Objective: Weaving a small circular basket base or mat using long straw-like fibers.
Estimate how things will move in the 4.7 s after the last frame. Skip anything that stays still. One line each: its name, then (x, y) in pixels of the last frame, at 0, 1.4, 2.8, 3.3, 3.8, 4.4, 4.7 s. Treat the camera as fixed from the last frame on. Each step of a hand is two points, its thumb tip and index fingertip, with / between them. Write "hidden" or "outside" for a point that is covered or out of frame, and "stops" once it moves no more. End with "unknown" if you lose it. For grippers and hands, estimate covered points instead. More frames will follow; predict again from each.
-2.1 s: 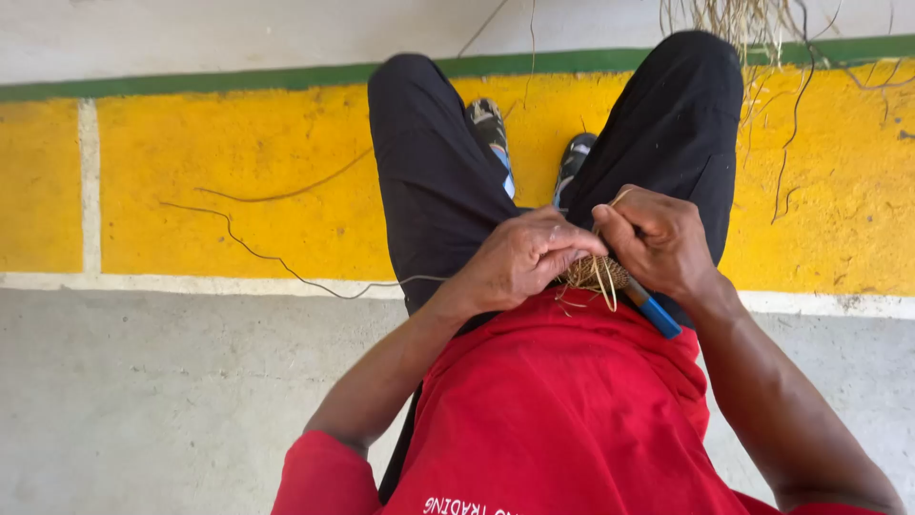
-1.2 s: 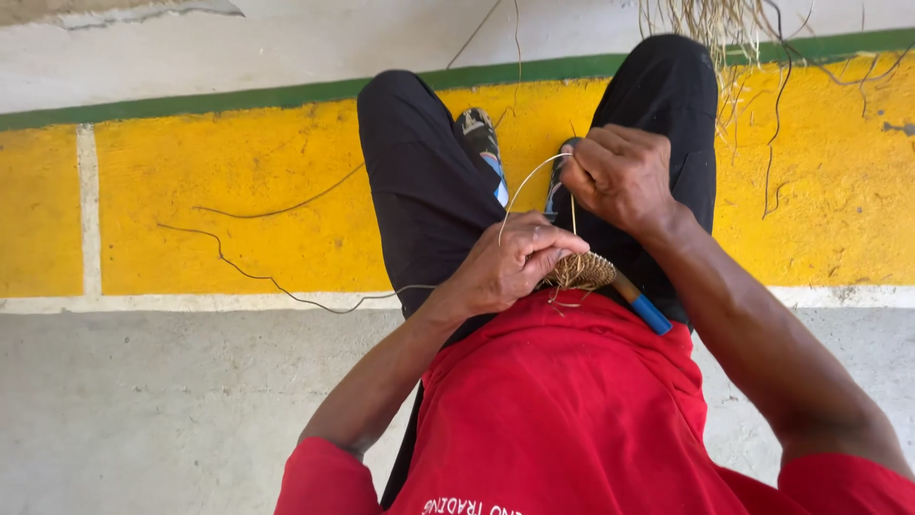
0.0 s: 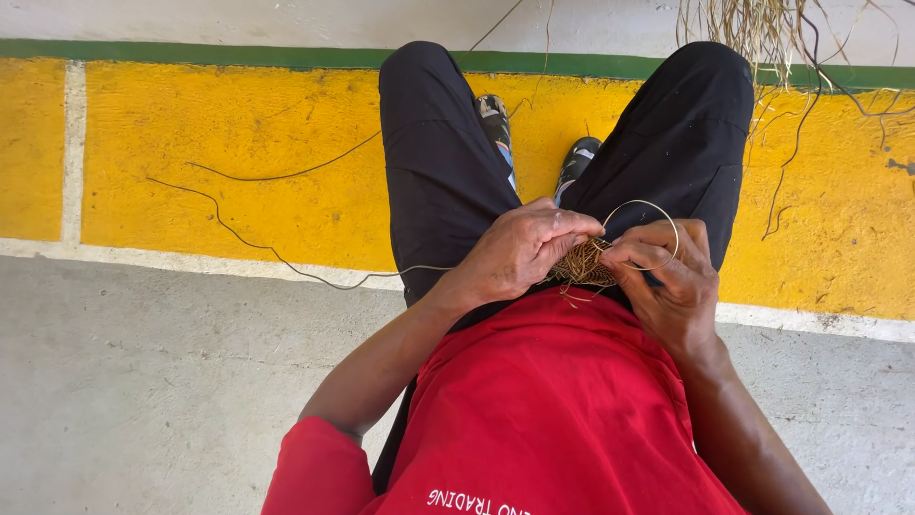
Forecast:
small round woven mat: (580, 265) (595, 272) (602, 279) (595, 283) (582, 278) stops
pale straw weaving strand: (652, 206) (590, 216) (545, 152) (596, 285) (665, 225) (659, 217) (688, 219)
left hand: (581, 240)/(601, 227) (565, 264)/(601, 252) (576, 264)/(593, 256) (569, 306)/(592, 272) (542, 296)/(543, 274) (550, 285)/(555, 274) (561, 292)/(562, 281)
right hand: (603, 259)/(609, 253) (620, 172)/(613, 170) (578, 167)/(599, 176) (616, 325)/(616, 295) (613, 305)/(625, 281) (611, 299)/(609, 291) (610, 296)/(610, 280)

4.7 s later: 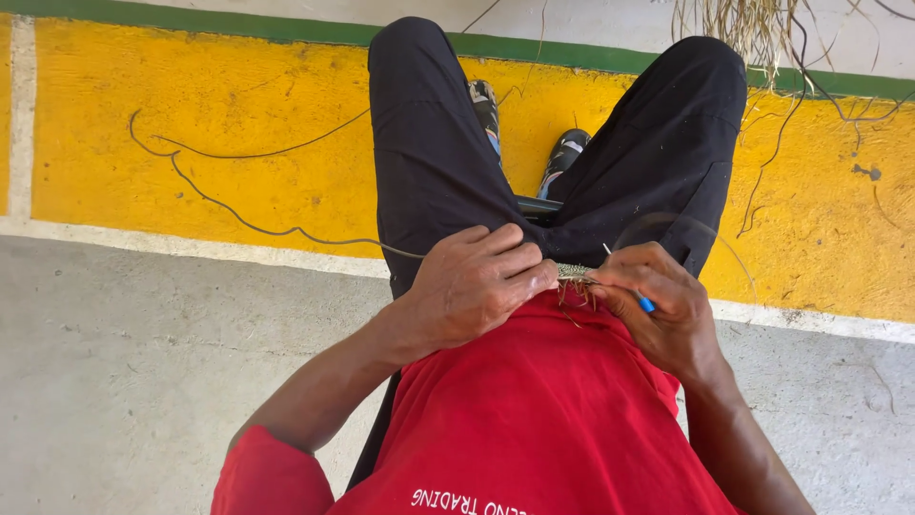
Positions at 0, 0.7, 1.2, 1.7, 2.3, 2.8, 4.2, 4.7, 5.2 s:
small round woven mat: (572, 275) (573, 278) (560, 284) (556, 283) (563, 263) (550, 254) (548, 276) stops
pale straw weaving strand: (675, 217) (694, 280) (716, 256) (689, 200) (674, 190) (655, 227) (632, 231) (634, 268) (632, 246)
left hand: (547, 290)/(548, 278) (550, 282)/(561, 275) (568, 285)/(569, 259) (572, 266)/(564, 238) (554, 279)/(540, 265) (527, 313)/(529, 300) (536, 293)/(542, 277) (539, 296)/(543, 279) (549, 301)/(555, 283)
right hand: (595, 294)/(595, 278) (599, 310)/(585, 288) (602, 303)/(587, 288) (601, 276)/(583, 274) (594, 275)/(580, 260) (611, 276)/(608, 247) (572, 297)/(578, 278) (569, 304)/(570, 284) (575, 305)/(571, 291)

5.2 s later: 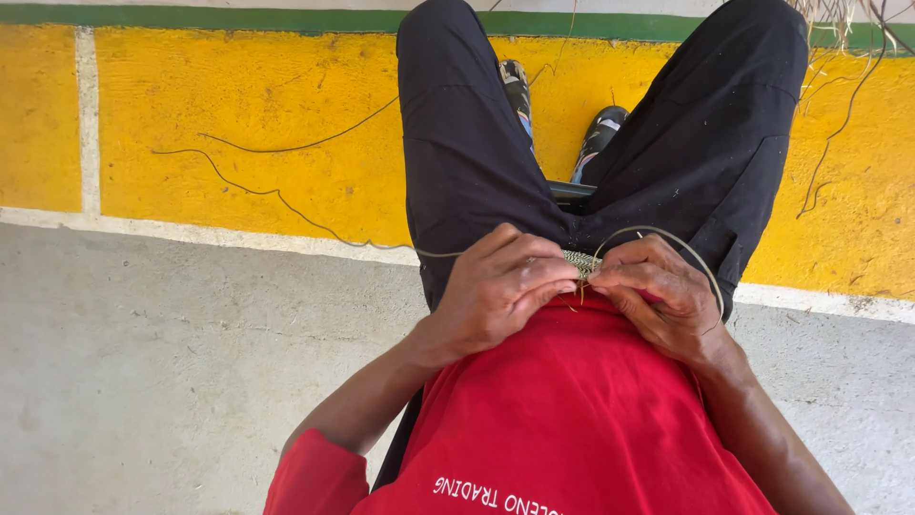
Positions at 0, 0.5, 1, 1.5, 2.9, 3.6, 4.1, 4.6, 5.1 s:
small round woven mat: (578, 265) (590, 254) (589, 246) (584, 243) (582, 250) (579, 252) (586, 255) (582, 249) (574, 246)
pale straw weaving strand: (661, 232) (643, 202) (678, 200) (668, 175) (595, 188) (647, 140) (589, 161) (672, 210) (636, 187)
left hand: (570, 291)/(575, 273) (569, 249)/(585, 232) (593, 207)/(593, 203) (584, 212)/(605, 205) (570, 230)/(570, 228) (574, 233)/(578, 232) (571, 235)/(581, 230) (578, 221)/(590, 217) (579, 221)/(594, 211)
right hand: (600, 294)/(594, 280) (607, 207)/(609, 220) (722, 269)/(708, 243) (646, 247)/(655, 233) (652, 123)/(654, 111) (663, 121)/(650, 143) (601, 164)/(631, 193) (748, 220)/(727, 210) (607, 241)/(618, 233)

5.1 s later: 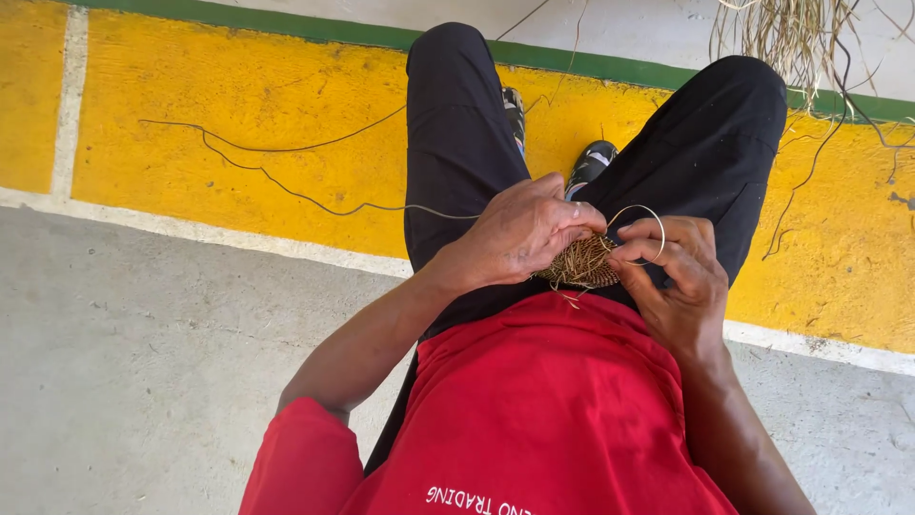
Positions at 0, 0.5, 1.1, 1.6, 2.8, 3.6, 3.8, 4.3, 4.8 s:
small round woven mat: (579, 260) (574, 264) (587, 268) (586, 268) (583, 258) (574, 264) (574, 264) (576, 279) (576, 285)
pale straw weaving strand: (645, 209) (637, 244) (605, 193) (600, 189) (649, 182) (631, 212) (635, 216) (612, 324) (613, 330)
left hand: (586, 236)/(602, 228) (583, 237)/(601, 228) (574, 249)/(597, 244) (577, 247)/(594, 237) (576, 235)/(593, 225) (571, 246)/(595, 224) (572, 244)/(598, 227) (568, 299)/(567, 277) (564, 300)/(572, 287)
right hand: (612, 258)/(624, 251) (603, 245)/(607, 237) (623, 180)/(614, 178) (616, 144)/(637, 173) (647, 293)/(651, 256) (591, 246)/(600, 238) (592, 255)/(604, 243) (594, 311)/(607, 294) (609, 308)/(612, 291)

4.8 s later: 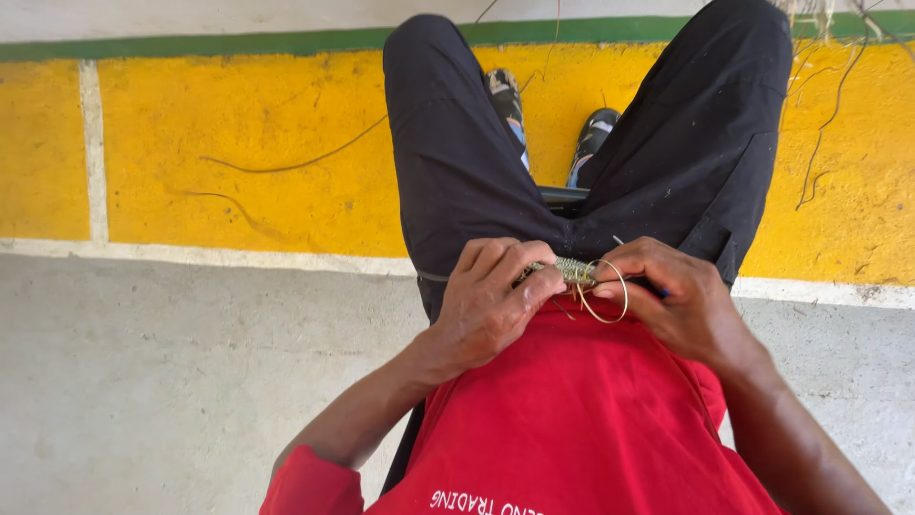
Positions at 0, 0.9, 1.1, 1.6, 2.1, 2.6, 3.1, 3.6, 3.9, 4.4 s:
small round woven mat: (569, 272) (585, 260) (584, 263) (575, 269) (583, 263) (585, 268) (574, 258) (538, 228) (564, 238) (576, 249)
blue-handled awl: (653, 289) (653, 289) (653, 289) (653, 289) (653, 289) (653, 289) (653, 289) (653, 289) (643, 272) (600, 279)
pale straw weaving strand: (615, 312) (600, 163) (584, 184) (588, 184) (586, 193) (570, 180) (626, 212) (562, 179) (612, 221) (614, 240)
left hand: (557, 288)/(560, 276) (575, 237)/(574, 226) (569, 238)/(577, 225) (565, 244)/(580, 217) (565, 240)/(588, 226) (567, 245)/(592, 235) (556, 229)/(575, 217) (515, 201)/(531, 182) (541, 223)/(557, 201) (556, 249)/(569, 217)
right hand: (609, 289)/(609, 272) (608, 223)/(599, 204) (598, 225)/(593, 216) (604, 235)/(604, 227) (583, 181)/(599, 190) (591, 151)/(626, 174) (672, 249)/(665, 209) (640, 240)/(658, 214) (638, 286)/(656, 261) (591, 294)/(594, 247)

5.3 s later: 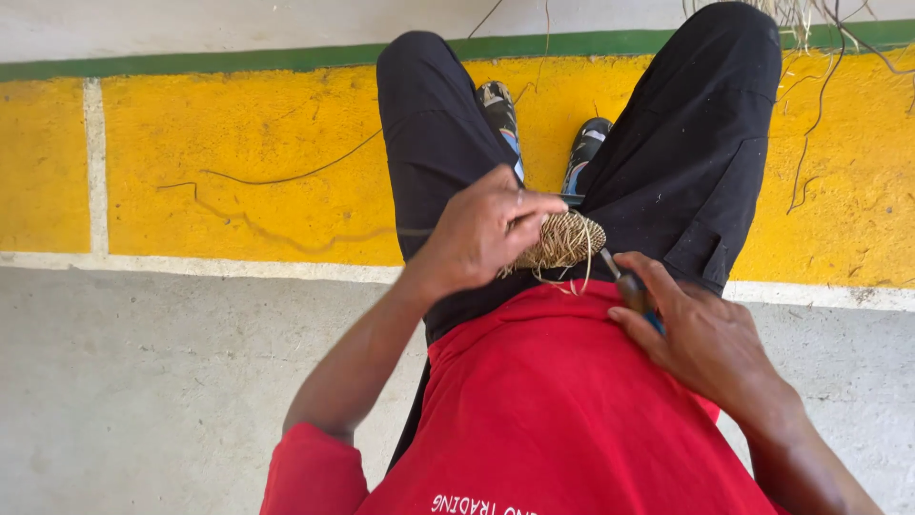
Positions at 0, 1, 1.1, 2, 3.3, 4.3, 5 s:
small round woven mat: (558, 240) (558, 250) (559, 250) (557, 251) (551, 252) (553, 254) (570, 264)
blue-handled awl: (633, 293) (633, 269) stops
pale straw weaving strand: (588, 260) (613, 185) (612, 180) (607, 202) (610, 204) (569, 245) (569, 204)
left hand: (541, 222)/(558, 205) (551, 225)/(573, 209) (553, 224)/(573, 213) (544, 232)/(568, 211) (543, 233)/(567, 212) (531, 242)/(557, 218) (531, 255)/(564, 237)
right hand: (613, 320)/(622, 265) (604, 239)/(609, 220) (603, 231)/(610, 215) (571, 234)/(585, 224) (570, 247)/(579, 237) (581, 262)/(572, 241) (596, 123)/(593, 117)

